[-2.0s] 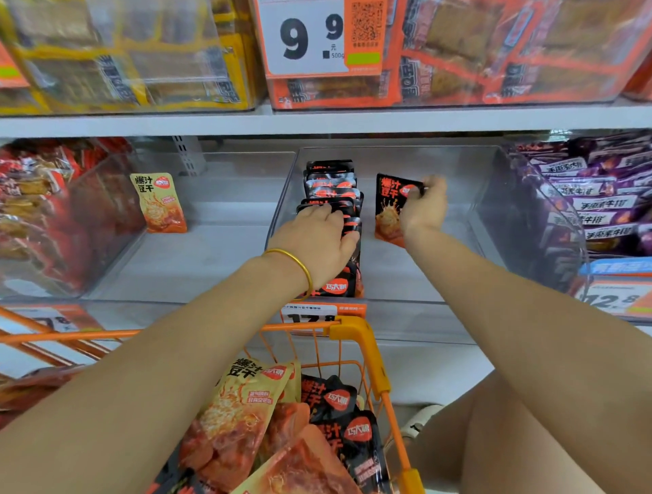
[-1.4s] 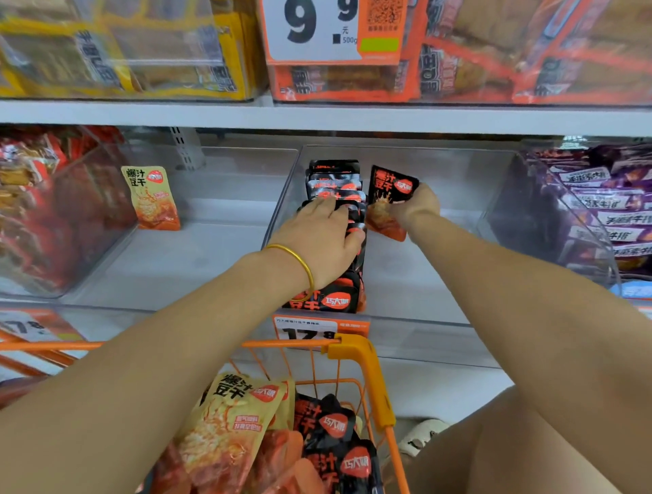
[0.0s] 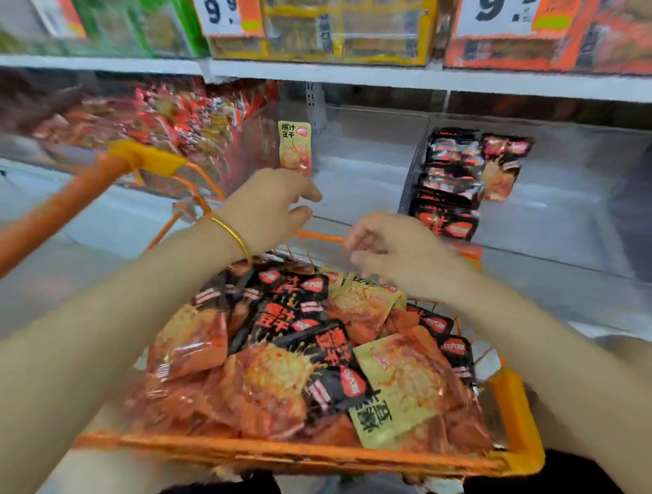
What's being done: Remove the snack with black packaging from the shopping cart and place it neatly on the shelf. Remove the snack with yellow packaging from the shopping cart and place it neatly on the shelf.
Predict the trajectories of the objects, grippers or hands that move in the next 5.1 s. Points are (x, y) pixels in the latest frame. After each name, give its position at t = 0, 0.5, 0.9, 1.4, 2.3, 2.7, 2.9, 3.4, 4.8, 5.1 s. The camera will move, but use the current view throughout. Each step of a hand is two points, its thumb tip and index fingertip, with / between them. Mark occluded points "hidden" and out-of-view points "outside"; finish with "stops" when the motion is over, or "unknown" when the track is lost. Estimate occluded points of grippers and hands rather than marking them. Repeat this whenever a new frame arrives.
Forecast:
black snack packet: (298, 295) (313, 292) (379, 248) (548, 174) (496, 167) (500, 161) stops
yellow snack packet: (362, 306) (362, 306) (362, 306) (362, 306) (362, 306) (362, 306) (362, 306) (353, 300) (304, 165) (312, 168)
left hand: (308, 210)/(316, 198) (284, 231)/(300, 216) (367, 229)/(366, 213) (461, 177)/(455, 167) (478, 194)/(461, 185) (424, 181)/(429, 166) (371, 220)/(378, 213) (340, 256)/(351, 250) (244, 167)/(241, 154) (234, 193)/(231, 175)
right hand: (348, 257)/(343, 253) (314, 297)/(336, 284) (398, 236)/(405, 219) (542, 186)/(556, 178) (495, 177)/(517, 175) (494, 163)/(506, 161) (402, 245)/(404, 244) (359, 289)/(388, 271) (308, 158)/(315, 155) (312, 163)/(318, 161)

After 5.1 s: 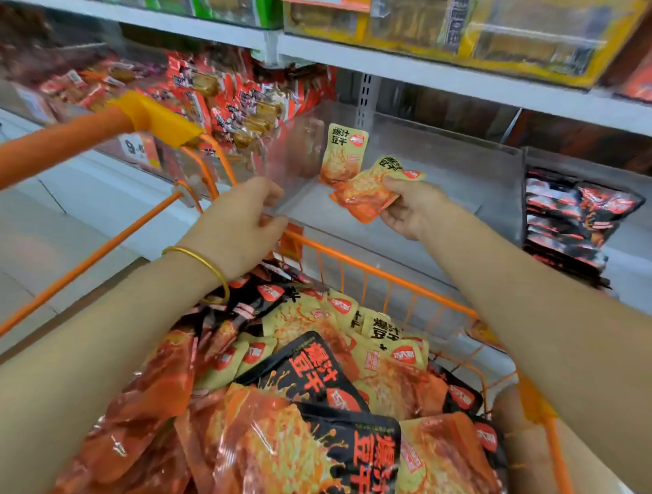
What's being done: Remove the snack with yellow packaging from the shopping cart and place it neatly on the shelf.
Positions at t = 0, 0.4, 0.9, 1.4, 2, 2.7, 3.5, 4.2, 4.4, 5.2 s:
yellow snack packet: (375, 188) (351, 181) (341, 156) (340, 157) (339, 154) (339, 154) (339, 154) hidden hidden hidden
yellow snack packet: (392, 383) (392, 383) (392, 383) (392, 383) (392, 383) (393, 373) (354, 175) (340, 158) (340, 158) (338, 152)
yellow snack packet: hidden hidden hidden hidden hidden hidden (416, 404) (416, 404) (416, 404) (396, 393)
left hand: (285, 208)/(283, 183) (304, 222)/(300, 219) (302, 226)/(306, 195) (306, 217)/(308, 189) (331, 247)/(341, 233) (327, 254)/(334, 240) (319, 202)/(306, 192) (317, 223)/(317, 204) (319, 221)/(323, 192) (351, 236)/(354, 219)
right hand: (377, 182)/(383, 180) (348, 177)/(357, 168) (343, 154)/(359, 147) (345, 161)/(375, 151) (353, 359)/(372, 344) (357, 362)/(364, 356) (347, 173)/(352, 164) (347, 162)/(367, 153) (346, 164)/(370, 157) (380, 396)/(386, 356)

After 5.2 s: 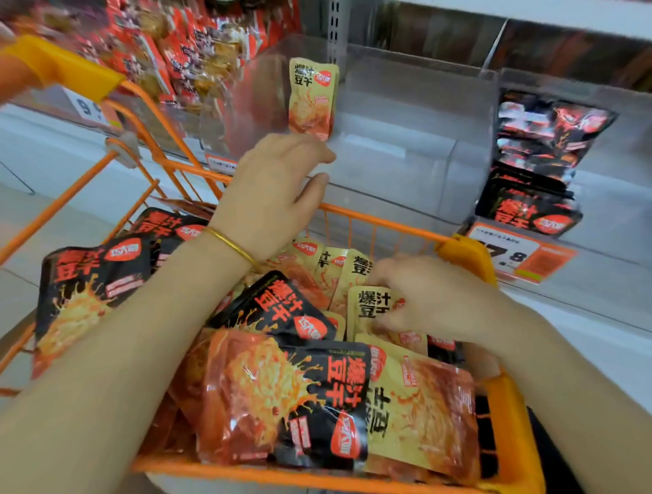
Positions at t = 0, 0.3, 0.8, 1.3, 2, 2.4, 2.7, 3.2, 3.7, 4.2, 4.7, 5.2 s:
yellow snack packet: (383, 321) (372, 260) (317, 158) (326, 116) (309, 104) (306, 102) (307, 102) (307, 102) (307, 102) (307, 102) hidden hidden
yellow snack packet: (418, 413) (418, 413) (418, 413) (418, 413) (418, 413) (418, 413) (418, 413) (421, 385) (388, 240) (338, 107) (312, 106) (307, 108)
left hand: (324, 171)/(327, 156) (347, 175)/(350, 158) (300, 147)/(298, 148) (295, 186)/(287, 168) (294, 184)/(285, 166) (291, 179)/(285, 160) (318, 173)/(319, 153) (371, 217)/(377, 211) (373, 210)/(375, 172) (312, 182)/(299, 150) (308, 191)/(302, 166) (306, 191)/(299, 161)
right hand: (365, 320)/(370, 287) (357, 235)/(371, 220) (315, 155)/(315, 158) (317, 118)/(321, 115) (305, 109)/(328, 104) (310, 109)/(328, 104) (355, 186)/(362, 177) (389, 350)/(393, 340) (388, 206)/(393, 204) (331, 122)/(340, 111) (309, 115)/(321, 107) (304, 122)/(333, 114)

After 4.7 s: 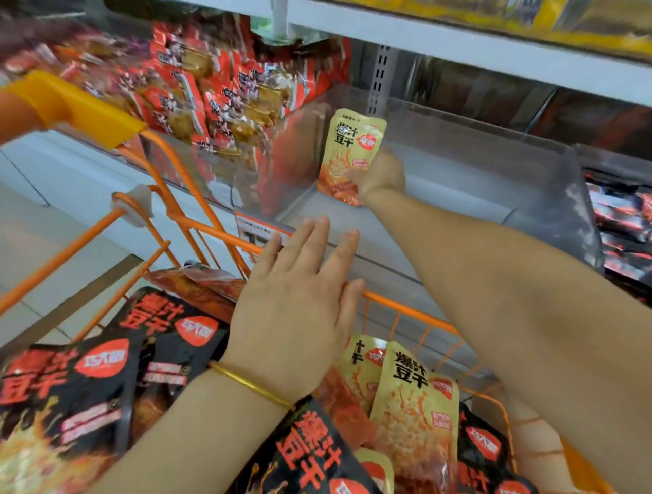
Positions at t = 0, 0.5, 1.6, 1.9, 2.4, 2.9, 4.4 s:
yellow snack packet: (351, 159) (345, 160) (359, 171) (359, 171) hidden hidden hidden
yellow snack packet: (416, 418) (416, 418) (394, 399) (438, 313) (351, 167) (338, 163) (346, 177)
left hand: (354, 277)/(345, 237) (352, 277)/(342, 232) (372, 293)/(368, 265) (343, 272)/(334, 238) (346, 284)/(334, 246) (344, 282)/(332, 243) (343, 283)/(334, 250)
right hand: (347, 168)/(360, 159) (341, 175)/(372, 168) (399, 412)/(401, 361) (450, 302)/(442, 299) (360, 168)/(365, 159) (344, 167)/(360, 163) (407, 392)/(410, 404)

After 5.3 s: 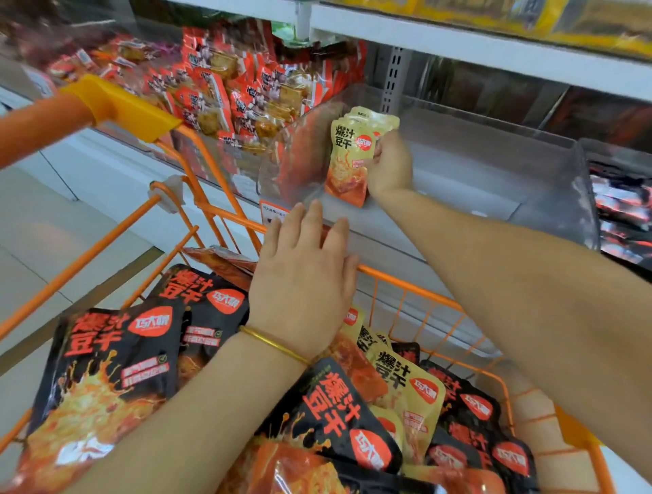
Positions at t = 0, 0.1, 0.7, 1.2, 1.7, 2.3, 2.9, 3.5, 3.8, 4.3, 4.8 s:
yellow snack packet: (351, 163) (353, 160) (354, 160) (369, 162) (369, 162) (369, 162) hidden hidden hidden hidden hidden
yellow snack packet: (407, 397) (407, 397) (407, 397) (403, 384) (453, 296) (394, 143) (351, 164) (359, 163) stops
yellow snack packet: (351, 351) (351, 351) (351, 351) (351, 351) (351, 351) (351, 351) (351, 351) (351, 351) (351, 353) (373, 345) (412, 255)
left hand: (349, 253)/(333, 225) (348, 252)/(332, 223) (347, 246)/(331, 218) (354, 246)/(336, 218) (368, 240)/(352, 219) (357, 222)/(340, 185) (364, 264)/(347, 234) (336, 243)/(333, 213) (338, 249)/(332, 215) (333, 254)/(332, 218) (365, 204)/(367, 187)
right hand: (374, 155)/(374, 153) (378, 151)/(377, 149) (374, 155)/(391, 140) (388, 382)/(402, 363) (442, 243)/(452, 243) (398, 157)/(404, 161) (347, 176)/(362, 167) (386, 200)/(400, 193) (355, 343)/(333, 318) (414, 358)/(394, 338) (443, 236)/(436, 201)

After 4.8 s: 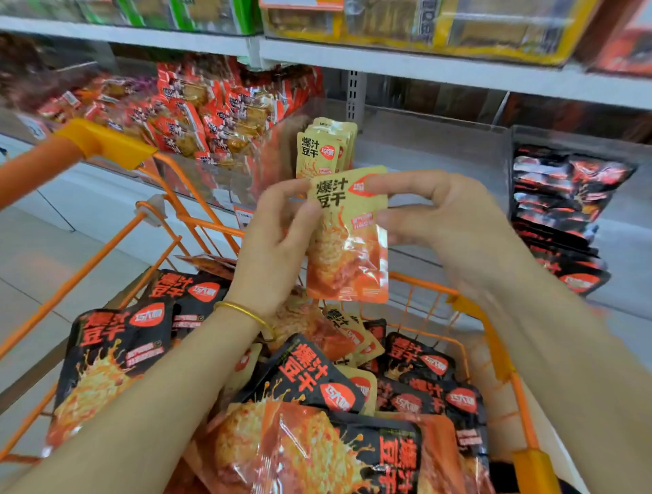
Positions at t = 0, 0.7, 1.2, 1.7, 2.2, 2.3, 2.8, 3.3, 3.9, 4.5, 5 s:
yellow snack packet: (347, 235) (323, 178) (316, 172) (311, 172) (310, 171) (310, 171) hidden hidden hidden hidden hidden
black snack packet: hidden hidden hidden hidden (276, 284) (276, 291) (344, 261) (461, 277) outside (583, 197) (599, 196)
left hand: (312, 201)/(315, 187) (315, 239)/(302, 215) (314, 243)/(301, 222) (286, 230)/(286, 199) (225, 216)/(231, 170) (225, 215)/(232, 170) (293, 194)/(306, 179) (453, 241)/(454, 244) (615, 227)/(598, 202) (629, 252)/(584, 225) (601, 238)/(588, 213)
right hand: (372, 219)/(363, 191) (324, 179)/(330, 172) (314, 178)/(333, 165) (330, 155)/(339, 142) (287, 297)/(260, 264) (282, 300)/(259, 269) (393, 252)/(381, 251) (524, 260)/(544, 253) outside (588, 207)/(603, 205) (601, 206)/(629, 207)

